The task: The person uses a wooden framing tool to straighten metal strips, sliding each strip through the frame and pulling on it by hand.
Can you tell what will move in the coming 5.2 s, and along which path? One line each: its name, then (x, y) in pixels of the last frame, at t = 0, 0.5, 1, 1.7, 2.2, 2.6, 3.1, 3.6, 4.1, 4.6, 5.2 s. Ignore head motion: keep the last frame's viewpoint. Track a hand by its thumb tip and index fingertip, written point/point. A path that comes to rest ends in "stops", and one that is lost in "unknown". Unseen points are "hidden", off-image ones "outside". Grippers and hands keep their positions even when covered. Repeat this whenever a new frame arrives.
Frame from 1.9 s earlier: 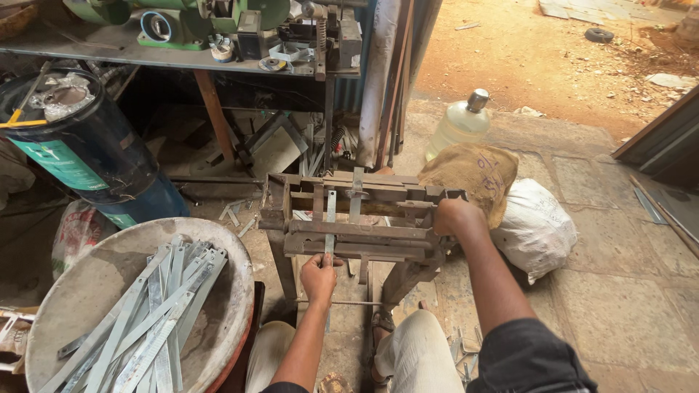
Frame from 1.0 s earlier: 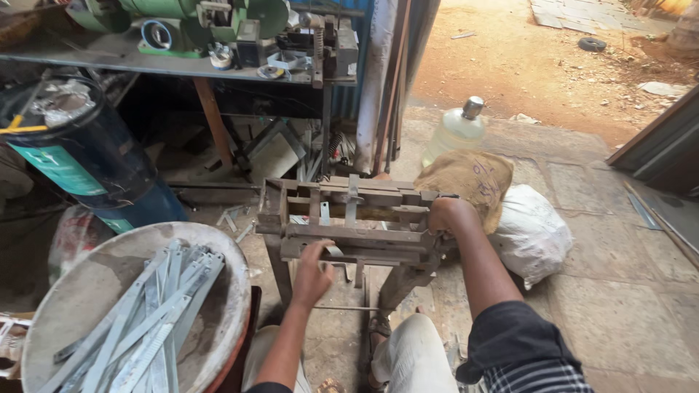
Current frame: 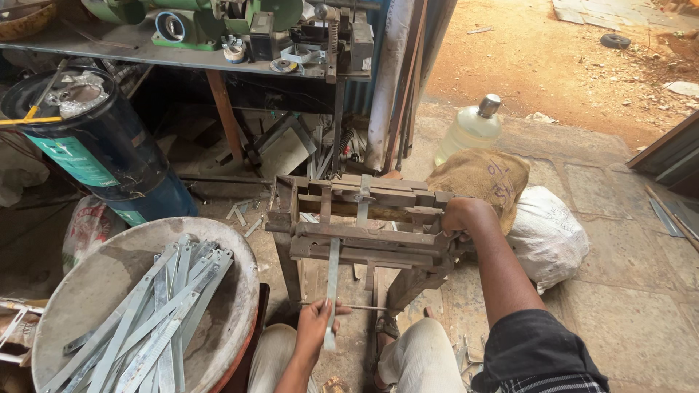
galvanized metal strip: (332, 293) (332, 245) (334, 245) (336, 254) (336, 226) (347, 295) hidden hidden hidden hidden hidden
galvanized metal strip: hidden hidden hidden hidden hidden hidden hidden hidden hidden (111, 384) (309, 299)
hinged lever frame of the bending tool: (380, 198) (379, 198) (380, 198) (379, 233) (382, 200) stops
left hand: (330, 300)/(341, 305) (332, 256)/(340, 264) (333, 257)/(341, 264) (306, 269)/(315, 272) (322, 239)/(327, 240) (341, 332)/(348, 327) (493, 382)/(498, 377) (302, 348)/(310, 328) (164, 350)/(147, 344) (144, 379)/(126, 377) (293, 318)/(303, 317)
right hand: (450, 232)/(455, 234) (449, 232)/(454, 234) (450, 232)/(454, 235) (440, 292)/(450, 267) (445, 237)/(449, 232) (439, 235)/(448, 233) (441, 235)/(449, 233) (441, 235)/(450, 233) stops

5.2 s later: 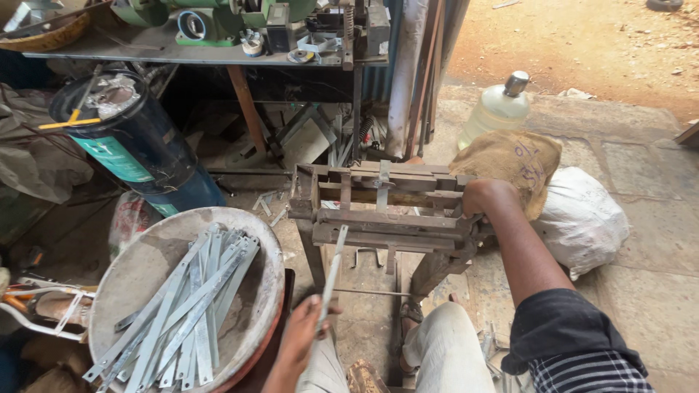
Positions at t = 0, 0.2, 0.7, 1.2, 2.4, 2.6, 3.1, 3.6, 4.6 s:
galvanized metal strip: (330, 284) (342, 301) (344, 300) (347, 301) (350, 250) (351, 252) (350, 250) (354, 243) (347, 287)
left hand: (315, 302)/(324, 301) (335, 292)/(350, 290) (348, 297)/(346, 296) (345, 294)/(356, 293) (353, 240)/(361, 253) (353, 240)/(360, 250) (351, 238)/(360, 247) (330, 250)/(332, 232) (346, 299)/(354, 298)
right hand: (465, 216)/(476, 216) (465, 216)/(475, 213) (465, 216)/(473, 215) (464, 217)/(474, 216) (465, 217)/(476, 217) (465, 217)/(476, 217) (469, 239)/(472, 237) (464, 244)/(471, 238) (472, 217)/(478, 221)

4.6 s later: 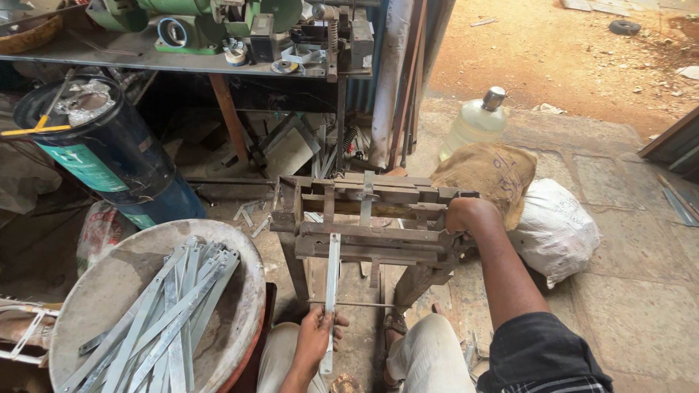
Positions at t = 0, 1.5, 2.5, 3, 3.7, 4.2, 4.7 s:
galvanized metal strip: (330, 301) (339, 241) (338, 245) (338, 242) (341, 232) (337, 244) (433, 361)
left hand: (329, 314)/(337, 312) (338, 262)/(346, 267) (337, 262)/(346, 262) (337, 259)/(346, 260) (317, 263)/(319, 249) (341, 274)/(337, 271) (417, 365)/(429, 363)
right hand: (454, 230)/(459, 234) (453, 229)/(460, 232) (452, 229)/(458, 232) (452, 232)/(459, 235) (453, 262)/(452, 251) (451, 229)/(458, 234) (451, 232)/(460, 236)

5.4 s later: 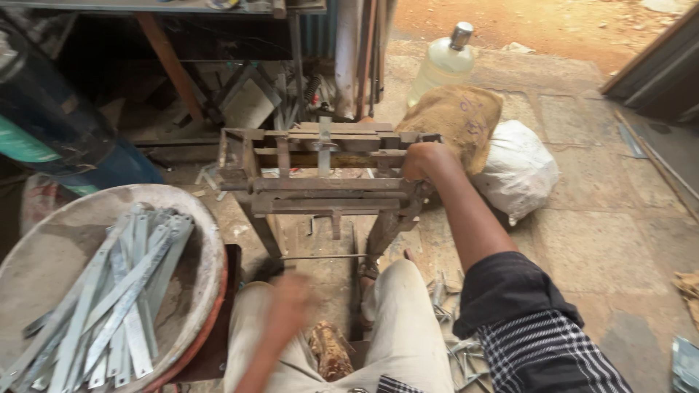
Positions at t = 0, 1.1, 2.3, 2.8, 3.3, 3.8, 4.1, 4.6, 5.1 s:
galvanized metal strip: hidden (82, 346) (297, 247) (304, 215) (305, 216) (305, 216) (305, 215) (305, 233) (302, 201)
hinged lever frame of the bending tool: (341, 142) (345, 148) (345, 147) (347, 145) (347, 147) (346, 146) (347, 147) (349, 179) (347, 147)
left hand: (312, 306)/(318, 296) (92, 329)/(72, 322) (301, 242)/(309, 238) (305, 210)/(313, 215) (306, 209)/(315, 214) (306, 209)/(315, 214) (307, 209)/(315, 213) (275, 220)/(272, 215) (309, 212)/(303, 207)
right hand: (416, 173)/(419, 176) (420, 175)/(429, 180) (420, 173)/(425, 179) (420, 172)/(424, 176) (420, 172)/(425, 175) (420, 173)/(424, 178) (422, 182)/(427, 185) (408, 227)/(418, 209) (419, 177)/(425, 182)

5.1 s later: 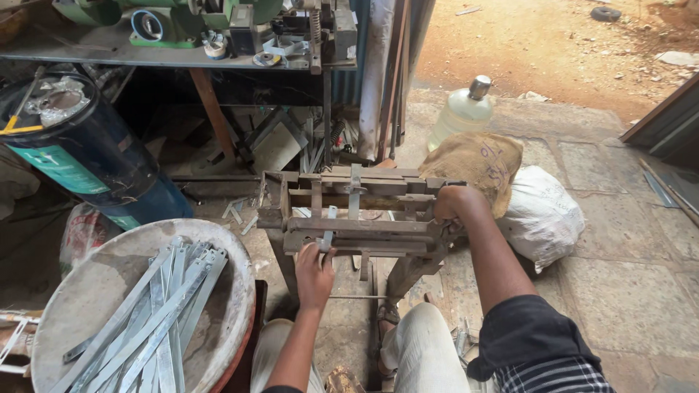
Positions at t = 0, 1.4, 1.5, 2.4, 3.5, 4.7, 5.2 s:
galvanized metal strip: (327, 240) (330, 234) (330, 235) (330, 234) (334, 211) (478, 317) hidden
left hand: (334, 252)/(329, 247) (331, 251)/(339, 257) (331, 251)/(338, 255) (331, 250)/(338, 253) (335, 251)/(328, 230) (478, 350)/(487, 341) (279, 336)/(277, 317)
right hand: (442, 220)/(448, 225) (441, 218)/(447, 222) (442, 218)/(447, 222) (440, 218)/(446, 223) (445, 220)/(448, 219) (441, 217)/(446, 219) (438, 214)/(442, 212)

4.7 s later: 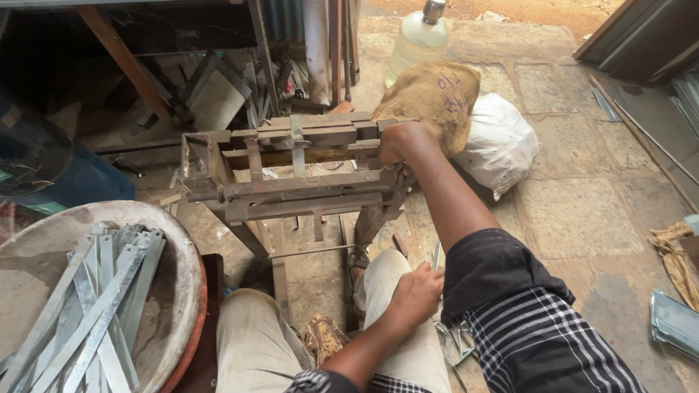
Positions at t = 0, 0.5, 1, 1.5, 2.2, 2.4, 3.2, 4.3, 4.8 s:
galvanized metal strip: hidden hidden hidden hidden (72, 347) (65, 357) (280, 263) (275, 221) (275, 222)
left hand: (437, 293)/(444, 284) (228, 314)/(222, 295) (98, 358)/(68, 353) (90, 353)/(70, 355) (91, 348)/(69, 352) (68, 363)/(49, 362) (282, 281)/(289, 278) (274, 213)/(285, 220) (274, 212)/(286, 219)

